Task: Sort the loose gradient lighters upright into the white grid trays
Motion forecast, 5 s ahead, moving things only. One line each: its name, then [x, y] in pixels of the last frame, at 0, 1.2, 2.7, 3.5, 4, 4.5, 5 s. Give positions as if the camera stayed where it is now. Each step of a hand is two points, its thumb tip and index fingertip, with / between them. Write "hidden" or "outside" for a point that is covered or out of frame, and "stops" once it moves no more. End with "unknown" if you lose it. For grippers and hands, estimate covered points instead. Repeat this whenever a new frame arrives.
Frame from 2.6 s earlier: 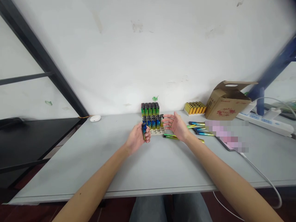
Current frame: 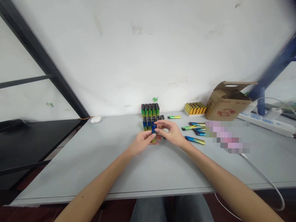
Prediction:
blue-gold gradient lighter: [154, 133] [163, 123] stops
blue-gold gradient lighter: [197, 124] [197, 124] [180, 122] [167, 123] [159, 131] [150, 126] [146, 133]
left hand: [156, 134]/[160, 135] [144, 130]/[147, 129] [143, 130]/[143, 126] [153, 138]/[155, 135] [159, 139]/[160, 137] [154, 133]/[154, 128] [149, 128]/[151, 133]
right hand: [156, 130]/[154, 124] [166, 123]/[162, 120] [181, 122]/[180, 120] [167, 119]/[160, 121] [158, 132]/[150, 128] [181, 111]/[174, 110] [193, 108]/[174, 112]

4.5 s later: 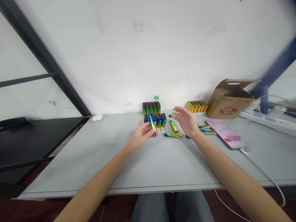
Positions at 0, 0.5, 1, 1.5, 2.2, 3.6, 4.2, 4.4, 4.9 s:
blue-gold gradient lighter: [152, 124] [148, 131] [144, 130] [146, 132] [146, 130] [147, 124] stops
blue-gold gradient lighter: [205, 129] [205, 129] [205, 129] [205, 129] [205, 129] [205, 129] [205, 129] [205, 129] [191, 127]
left hand: [156, 131]/[156, 126] [151, 125]/[153, 131] [142, 121]/[145, 130] [146, 126]/[148, 131] [146, 125]/[149, 131] [149, 127]/[146, 126] [145, 126]/[141, 119] [148, 129]/[149, 126] [150, 131]/[152, 130]
right hand: [183, 109]/[176, 108] [195, 106]/[176, 110] [193, 106]/[175, 111] [192, 106]/[175, 111] [188, 106]/[174, 112] [185, 108]/[177, 110] [180, 122]/[179, 119] [179, 123]/[182, 119] [179, 121]/[177, 115]

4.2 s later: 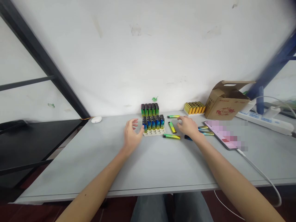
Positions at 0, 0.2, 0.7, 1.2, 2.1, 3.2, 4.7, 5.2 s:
blue-gold gradient lighter: [203, 131] [203, 131] [189, 129] [179, 127] [166, 120] [143, 130] [145, 130] [152, 133]
green-yellow gradient lighter: hidden hidden [190, 122] [177, 121] stops
left hand: [143, 127]/[139, 121] [146, 130]/[147, 127] [148, 132]/[150, 132] [148, 133]/[151, 133] [154, 136]/[155, 132] [142, 123]/[148, 130] [144, 127]/[149, 129] [155, 133]/[157, 130]
right hand: [178, 123]/[177, 119] [177, 124]/[179, 120] [177, 121]/[175, 116] [183, 129]/[179, 123] [167, 120]/[167, 117] [177, 111]/[166, 119] [177, 112]/[166, 120] [158, 129]/[155, 125]

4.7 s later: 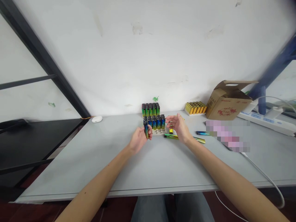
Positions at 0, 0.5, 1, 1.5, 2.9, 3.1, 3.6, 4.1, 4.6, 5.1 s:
blue-gold gradient lighter: [146, 130] [153, 133] [154, 131] [157, 124] [150, 125] stops
blue-gold gradient lighter: [199, 140] [199, 140] [199, 140] [199, 140] [199, 140] [199, 140] [191, 138] [160, 120] [154, 136] [146, 130]
left hand: [145, 127]/[150, 129] [157, 134]/[158, 130] [158, 135]/[160, 135] [151, 131]/[152, 127] [143, 128]/[143, 123] [142, 128]/[143, 123] [143, 128]/[143, 122] [154, 135]/[155, 132] [162, 140]/[162, 139] [151, 127]/[152, 137]
right hand: [179, 112]/[167, 120] [159, 130]/[157, 126] [157, 130]/[156, 126] [163, 122]/[164, 119] [169, 122]/[164, 117] [175, 124]/[171, 122] [190, 139]/[190, 137] [162, 119]/[161, 119] [158, 127]/[158, 131] [183, 107]/[173, 115]

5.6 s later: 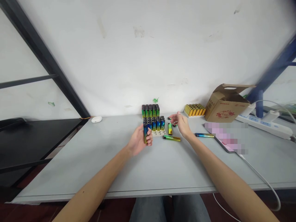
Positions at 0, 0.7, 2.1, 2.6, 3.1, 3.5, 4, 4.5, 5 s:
blue-gold gradient lighter: [146, 134] [144, 134] [152, 133] [160, 124] [154, 126] stops
blue-gold gradient lighter: [204, 135] [204, 135] [204, 135] [204, 135] [204, 135] [204, 135] [204, 135] [196, 134] [188, 132]
left hand: [145, 124]/[147, 135] [144, 129]/[145, 134] [157, 135]/[159, 136] [155, 136]/[155, 134] [147, 131]/[149, 133] [150, 135]/[152, 138] [152, 139]/[153, 142] stops
right hand: [178, 110]/[169, 119] [174, 113]/[167, 120] [155, 130]/[153, 126] [163, 120]/[163, 117] [158, 128]/[155, 125] [159, 128]/[155, 123] [177, 125]/[179, 118] [176, 126]/[179, 124] [181, 135]/[173, 127]

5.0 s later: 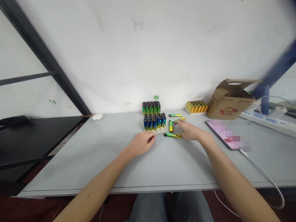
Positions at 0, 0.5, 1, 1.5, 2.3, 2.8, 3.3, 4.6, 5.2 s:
blue-gold gradient lighter: [189, 129] [183, 128] [163, 120] [139, 121] [145, 131] [147, 132] [148, 132] [163, 122] [160, 124]
left hand: [154, 138]/[156, 140] [154, 138]/[156, 140] [157, 134]/[158, 123] [141, 120]/[145, 121] [146, 124]/[148, 132] [148, 126]/[150, 133] [148, 125]/[150, 133] [157, 131]/[158, 129] [142, 125]/[144, 121]
right hand: [183, 133]/[174, 125] [181, 126]/[179, 123] [167, 122]/[170, 120] [173, 117]/[169, 120] [184, 115]/[178, 117] [183, 115]/[178, 117] [183, 115]/[177, 117] [166, 120]/[168, 116] [163, 124]/[162, 121]

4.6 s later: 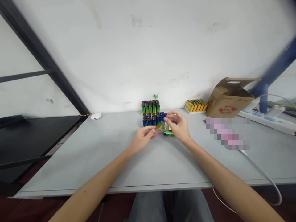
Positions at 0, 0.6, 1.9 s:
left hand: [156, 130]/[157, 128] [141, 124]/[142, 121] [147, 132]/[144, 126]
right hand: [165, 119]/[167, 115] [162, 123]/[161, 120] [168, 138]/[169, 134]

